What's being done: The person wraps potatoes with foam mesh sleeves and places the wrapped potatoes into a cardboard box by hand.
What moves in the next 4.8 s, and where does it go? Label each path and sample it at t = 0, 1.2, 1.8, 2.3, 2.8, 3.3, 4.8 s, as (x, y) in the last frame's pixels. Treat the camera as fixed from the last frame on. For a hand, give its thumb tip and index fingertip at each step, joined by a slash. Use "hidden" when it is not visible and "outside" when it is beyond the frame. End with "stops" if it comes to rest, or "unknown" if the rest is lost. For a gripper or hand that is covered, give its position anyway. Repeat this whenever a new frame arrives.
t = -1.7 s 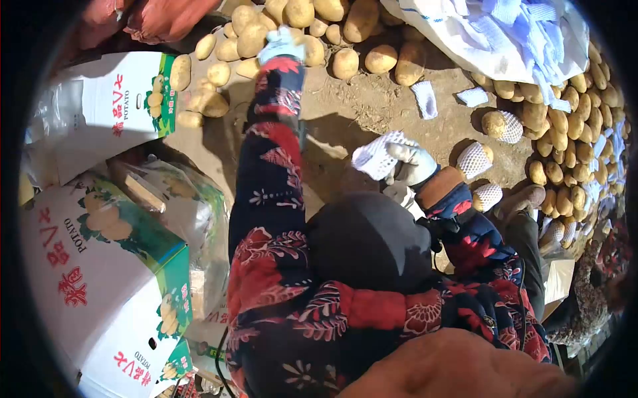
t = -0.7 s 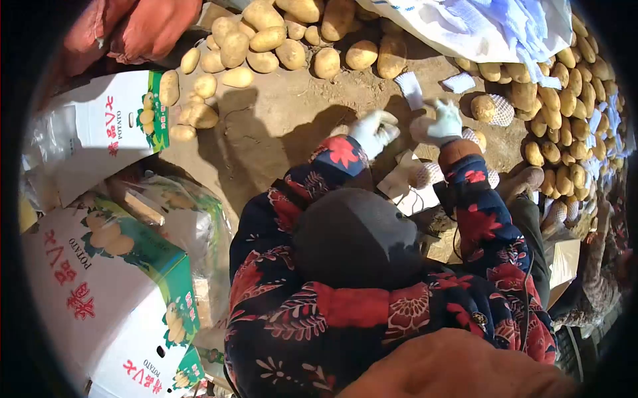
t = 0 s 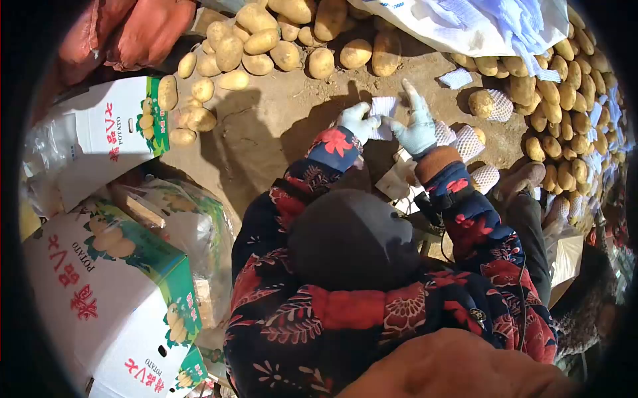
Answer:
yellow potato: (355, 54) (360, 51) (393, 107) (406, 103) stops
long yellow potato: (331, 17) (331, 17) (331, 17) (331, 15) (375, 102) stops
yellow potato: hidden hidden hidden hidden (343, 41) (342, 41) (216, 313)
white foam mesh sleeve: (382, 116) (360, 145) (377, 115) (405, 102) stops
white foam mesh sleeve: (456, 78) (456, 78) (456, 78) (456, 78) (452, 79) (428, 100) hidden
left hand: (376, 117)/(373, 109) (369, 63)/(349, 42) (367, 79)/(384, 85) (343, 37)/(313, 15) (368, 114)/(357, 101) (344, 44)/(319, 21) (198, 325)/(195, 310)
right hand: (390, 115)/(401, 86) (372, 129)/(364, 133) (422, 98)/(396, 91) (417, 108)/(425, 89) (453, 85)/(449, 73) (421, 101)/(427, 95) (454, 178)/(451, 169)

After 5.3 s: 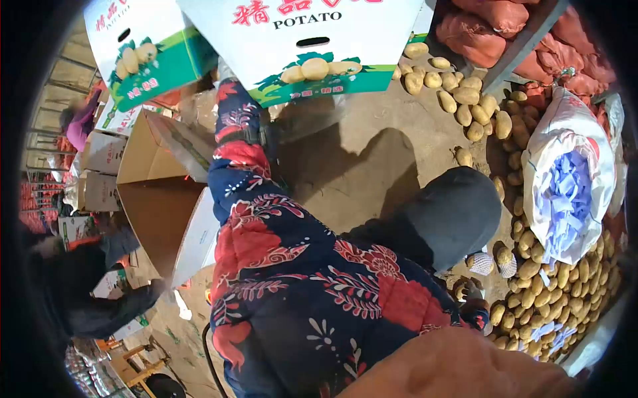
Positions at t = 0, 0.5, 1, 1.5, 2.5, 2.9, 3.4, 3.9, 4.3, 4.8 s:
long yellow potato: (475, 195) (475, 195) (475, 195) (475, 195) (478, 188) (474, 186) (470, 190) (464, 214) stops
white foam mesh sleeve: hidden (485, 245) (485, 245) (487, 226) (451, 177) (464, 173) (469, 185) (464, 214) stops
left hand: (233, 84)/(237, 81) (314, 136)/(310, 137) (447, 175)/(441, 169) (483, 196)/(484, 189) (452, 171)/(454, 166) (470, 173)/(471, 168) (478, 173)/(478, 184) (447, 178)/(446, 181) (469, 175)/(463, 177) (472, 174)/(475, 171)
right hand: (469, 277)/(467, 276) (469, 269)/(471, 266) (482, 261)/(481, 261) (497, 224)/(495, 224) (478, 193)/(490, 183) (481, 181)/(487, 181) (488, 194)/(483, 187) (509, 202)/(510, 200) (545, 202)/(555, 200) (497, 188)/(507, 179)

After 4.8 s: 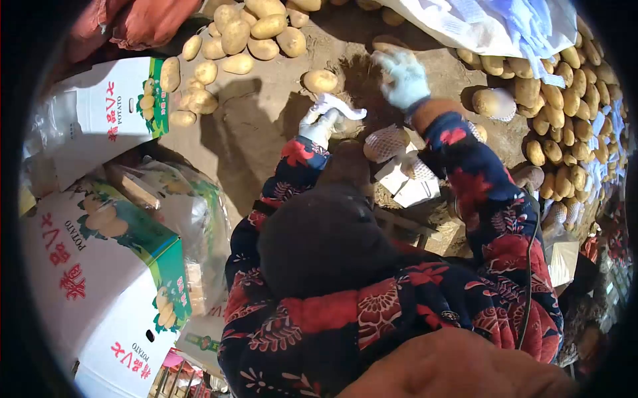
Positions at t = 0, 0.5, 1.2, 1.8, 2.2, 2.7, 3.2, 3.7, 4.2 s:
long yellow potato: (391, 48) (389, 73) (355, 104) (363, 107) (377, 113) stops
small yellow potato: (320, 81) (320, 81) (320, 81) (320, 81) (320, 81) (320, 81) (314, 82) (344, 119) (336, 161)
white foam mesh sleeve: (337, 105) (344, 110) (342, 116) (366, 107) (377, 113) stops
white foam mesh sleeve: hidden hidden hidden hidden hidden (344, 112) (303, 112) (324, 112) (336, 114)
left hand: (333, 109)/(333, 98) (336, 106)/(332, 101) (333, 108)/(335, 101) (314, 117)/(326, 120) (327, 115)/(336, 116) (322, 106)/(331, 94) (286, 110)/(294, 103) (317, 114)/(318, 108) (327, 116)/(328, 107)
right hand: (381, 76)/(377, 51) (398, 70)/(396, 59) (355, 113)/(368, 91) (376, 115)/(365, 94) (479, 7)/outside (364, 121)/(363, 112) (313, 88)/(309, 66) (348, 109)/(340, 108) (333, 164)/(326, 147)

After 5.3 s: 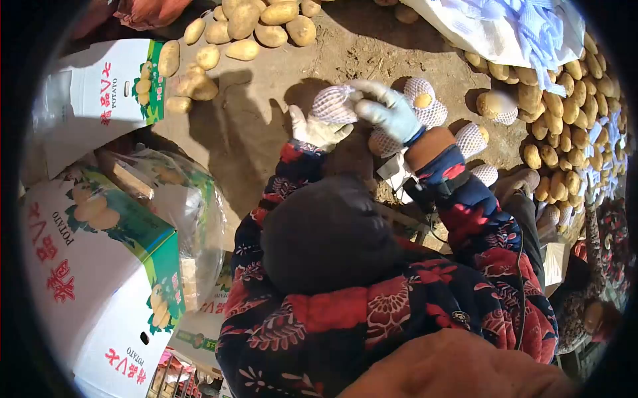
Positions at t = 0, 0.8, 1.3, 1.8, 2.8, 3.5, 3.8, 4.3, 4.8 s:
yellow potato: (420, 95) (399, 33) (409, 63) (448, 119) hidden hidden hidden hidden hidden
long yellow potato: (384, 142) (384, 142) (384, 142) (384, 142) (384, 142) (384, 142) (384, 142) (384, 142) (450, 178)
long yellow potato: (385, 108) (385, 108) (385, 108) (395, 106) (586, 250) (556, 285) hidden hidden hidden
small yellow potato: (335, 105) (436, 120) (459, 115) (479, 138) (545, 300) hidden hidden hidden hidden
white foam mesh sleeve: (420, 92) (399, 33) (409, 63) (448, 119) hidden hidden hidden hidden hidden
white foam mesh sleeve: (384, 142) (384, 142) (384, 142) (384, 142) (384, 142) (384, 142) (384, 142) (384, 142) (450, 178)
white foam mesh sleeve: (385, 108) (385, 108) (385, 108) (394, 106) (586, 249) (556, 285) hidden hidden hidden
white foam mesh sleeve: (335, 105) (435, 120) (458, 115) (478, 138) (545, 300) hidden hidden hidden hidden
potato in white foam mesh: (428, 161) (428, 161) (428, 161) (428, 161) (428, 161) (428, 161) (428, 161) (437, 151) hidden
left hand: (301, 98)/(337, 90) (394, 58)/(397, 30) (421, 58)/(410, 48) (388, 115)/(382, 95) (584, 245)/(581, 221) (556, 201)/(554, 187) (493, 127)/(485, 111) (442, 166)/(440, 138) (436, 119)/(434, 108)
right hand: (359, 102)/(354, 83) (456, 112)/(442, 104) (490, 114)/(463, 96) (513, 140)/(499, 119) (550, 315)/(551, 313) (551, 283)/(555, 289) (548, 257)/(556, 253) (507, 230)/(511, 216) (527, 237)/(525, 215)

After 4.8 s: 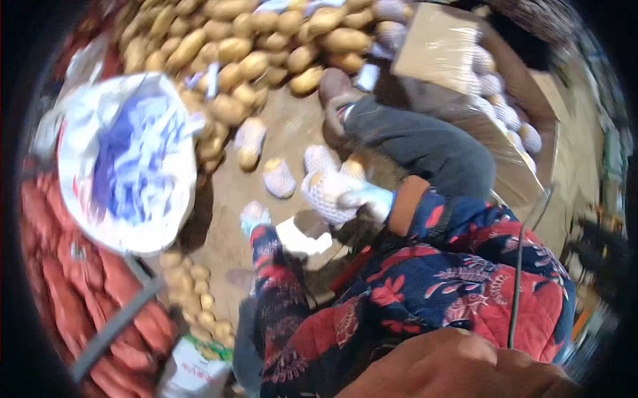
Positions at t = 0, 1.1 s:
yellow potato: (255, 213) (490, 85)
white foam mesh sleeve: (255, 213) (490, 85)
left hand: (265, 208)/(257, 205) (295, 187)/(292, 179)
right hand: (340, 200)/(322, 186) (494, 86)/(483, 68)

